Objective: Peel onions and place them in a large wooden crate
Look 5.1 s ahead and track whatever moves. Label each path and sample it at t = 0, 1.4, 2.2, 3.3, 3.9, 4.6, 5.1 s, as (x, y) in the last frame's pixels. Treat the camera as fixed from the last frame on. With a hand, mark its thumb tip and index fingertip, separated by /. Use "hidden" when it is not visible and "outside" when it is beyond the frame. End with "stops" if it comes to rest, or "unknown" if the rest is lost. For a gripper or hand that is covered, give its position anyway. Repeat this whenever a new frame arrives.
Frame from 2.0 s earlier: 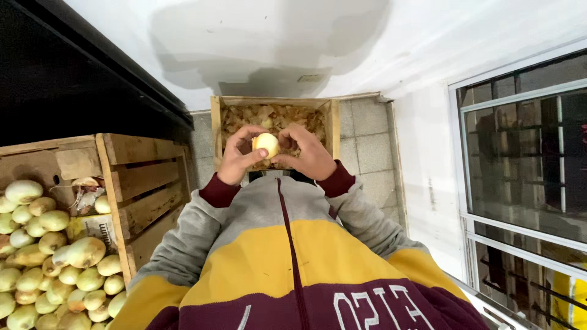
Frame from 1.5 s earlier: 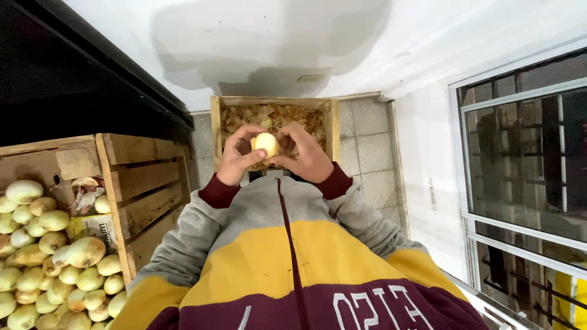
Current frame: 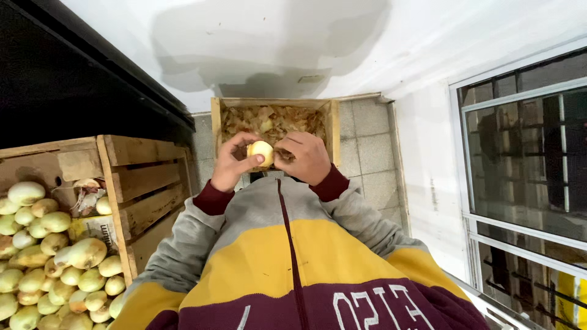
small peeled yellow onion: (260, 153) (259, 141) (268, 144) stops
left hand: (265, 158)/(260, 140) (249, 133)/(264, 132) (265, 141)/(263, 132) (259, 139)/(269, 133) (253, 142)/(268, 131) stops
right hand: (274, 149)/(276, 148) (273, 146)/(275, 141) (279, 147)/(279, 129) (285, 137)/(284, 135) (277, 148)/(279, 137) (275, 145)/(276, 138) (280, 140)/(277, 135)

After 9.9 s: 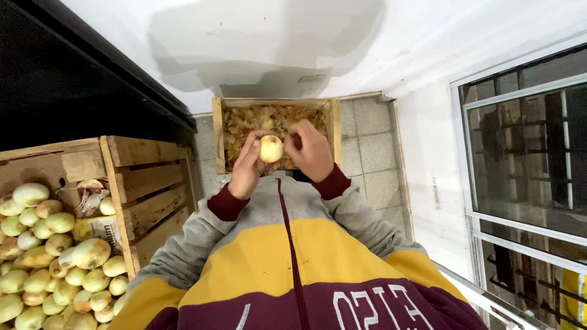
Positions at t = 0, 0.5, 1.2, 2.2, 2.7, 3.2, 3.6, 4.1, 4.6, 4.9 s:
small peeled yellow onion: (271, 148) (269, 148) (271, 151) (269, 150) (267, 149) (265, 149) (249, 146) (129, 218) (94, 236) (94, 236)
left hand: (254, 140)/(271, 135) (252, 140)/(270, 135) (254, 142)/(272, 137) (254, 142)/(271, 136) (249, 144)/(269, 136) (248, 143)/(266, 135) (254, 152)/(250, 132) (141, 216)/(122, 212) (142, 203)/(137, 192) (260, 155)/(260, 151)
right hand: (289, 135)/(289, 133) (284, 140)/(284, 140) (286, 136)/(290, 147) (284, 146)/(284, 145) (275, 156)/(280, 151) (272, 156)/(279, 150) (268, 155)/(280, 154) (249, 182)/(252, 179) (291, 172)/(297, 179) (302, 194)/(309, 198)

